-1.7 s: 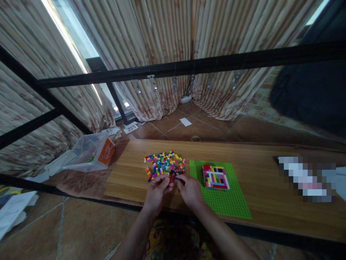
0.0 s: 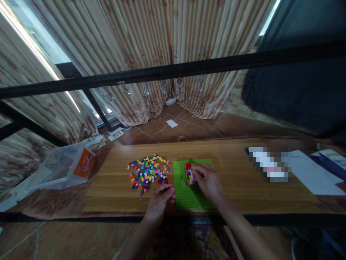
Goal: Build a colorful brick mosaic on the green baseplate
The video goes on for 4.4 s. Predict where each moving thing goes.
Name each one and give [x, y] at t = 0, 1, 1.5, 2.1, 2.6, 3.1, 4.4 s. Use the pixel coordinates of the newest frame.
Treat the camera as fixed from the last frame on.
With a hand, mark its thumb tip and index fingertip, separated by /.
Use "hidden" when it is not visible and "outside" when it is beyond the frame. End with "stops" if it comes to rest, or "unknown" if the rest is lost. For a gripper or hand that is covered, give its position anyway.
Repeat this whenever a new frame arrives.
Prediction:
small red brick: hidden hidden [176, 191] [181, 193] [196, 168] [191, 164] hidden
left hand: [176, 189]/[175, 188] [176, 190]/[175, 189] [180, 191]/[178, 187] [182, 196]/[181, 185] [177, 191]/[176, 187] [165, 192]/[164, 189] [166, 192]/[166, 192]
right hand: [194, 171]/[190, 170] [190, 169]/[190, 160] [192, 182]/[187, 178] [184, 194]/[177, 190] [198, 171]/[195, 169] [194, 164]/[190, 165] [191, 164]/[189, 164]

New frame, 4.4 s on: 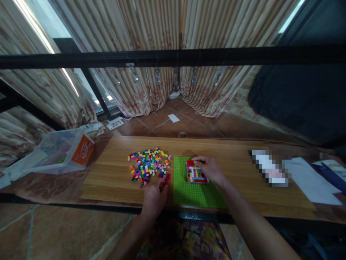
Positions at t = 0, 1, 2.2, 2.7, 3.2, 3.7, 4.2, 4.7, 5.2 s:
long red brick: [167, 180] [154, 189] [154, 187] [156, 186] stops
left hand: [166, 187]/[166, 187] [151, 192]/[155, 190] [151, 190]/[156, 188] stops
right hand: [194, 161]/[191, 161] [162, 179]/[163, 177] [158, 176]/[157, 177] [186, 170]/[183, 168] [198, 165]/[196, 162] [193, 166]/[192, 163] [200, 162]/[197, 158] [193, 161]/[191, 163] [197, 159]/[194, 159]

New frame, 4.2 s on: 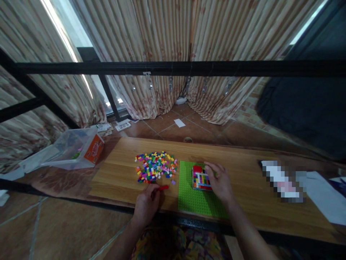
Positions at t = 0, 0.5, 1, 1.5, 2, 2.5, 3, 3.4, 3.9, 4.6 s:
long red brick: [164, 188] [163, 188] [164, 187] [164, 187] [179, 197] [204, 188] [173, 198] [165, 188] stops
small lilac brick: [174, 183] [174, 183] [174, 183] [174, 183] [174, 183] [174, 183] [174, 183] [173, 181] [173, 179] [202, 169]
left hand: [158, 192]/[160, 191] [157, 192]/[160, 190] [158, 192]/[160, 191] [160, 192]/[162, 193] [177, 201]/[179, 203] [179, 202]/[182, 202] [159, 196]/[162, 193] [151, 196]/[155, 192] [153, 195]/[157, 192] [154, 193]/[156, 191]
right hand: [206, 168]/[204, 164] [200, 167]/[197, 169] [204, 165]/[200, 165] [185, 198]/[180, 195] [184, 199]/[178, 195] [208, 192]/[205, 189] [178, 198]/[173, 201] [173, 187]/[167, 187] [175, 182]/[170, 183] [204, 168]/[202, 169]

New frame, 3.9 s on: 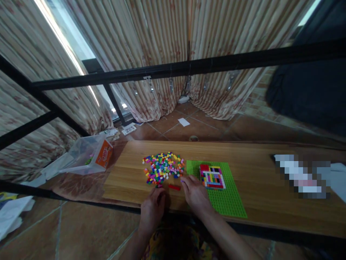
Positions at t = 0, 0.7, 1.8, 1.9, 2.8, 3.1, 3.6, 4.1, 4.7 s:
small lilac brick: [181, 178] [211, 167] hidden hidden hidden hidden hidden hidden hidden
small light blue brick: hidden hidden hidden hidden hidden hidden [172, 179] [220, 170] [211, 167]
left hand: [163, 196]/[166, 192] [163, 193]/[166, 191] [164, 195]/[168, 193] [163, 195]/[167, 193] [161, 171]/[164, 168] [161, 170]/[164, 167] [171, 180]/[172, 176] [187, 187]/[185, 186] [182, 190]/[179, 188]
right hand: [184, 182]/[179, 183] [212, 166]/[210, 167] [211, 167]/[210, 168] [211, 167]/[210, 167] [218, 171]/[215, 169] [187, 183]/[182, 183] [176, 183]/[171, 175] [220, 172]/[217, 168] [213, 168]/[209, 168]

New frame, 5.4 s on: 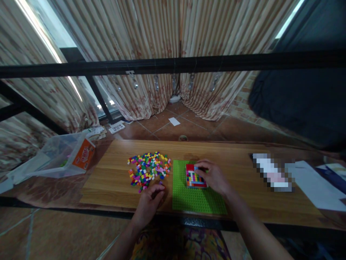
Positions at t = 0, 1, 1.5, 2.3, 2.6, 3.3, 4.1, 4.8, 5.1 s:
small light blue brick: hidden hidden hidden hidden hidden [172, 173] [194, 167] [194, 168] [194, 170]
left hand: [165, 191]/[165, 191] [162, 196]/[163, 196] [155, 202]/[159, 200] [140, 195]/[143, 191] [145, 191]/[147, 187] [153, 187]/[152, 182] stops
right hand: [196, 170]/[193, 169] [195, 170]/[193, 165] [162, 188]/[158, 189] [167, 181]/[161, 181] [164, 182]/[160, 184] [173, 174]/[169, 174] [195, 164]/[191, 161] [192, 163]/[190, 160] [192, 164]/[190, 160]

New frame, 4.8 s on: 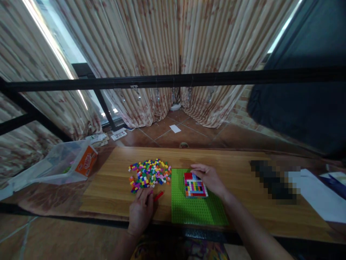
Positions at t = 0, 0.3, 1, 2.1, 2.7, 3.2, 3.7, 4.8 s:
left hand: [151, 193]/[154, 191] [152, 195]/[154, 192] [151, 196]/[155, 193] [153, 210]/[158, 208] [157, 209]/[159, 210] [158, 205]/[159, 206] stops
right hand: [193, 171]/[190, 167] [192, 172]/[191, 168] [193, 172]/[193, 168] [141, 187]/[138, 187] [145, 186]/[144, 188] [146, 188]/[144, 189] [146, 187]/[144, 186] [140, 182]/[137, 179]

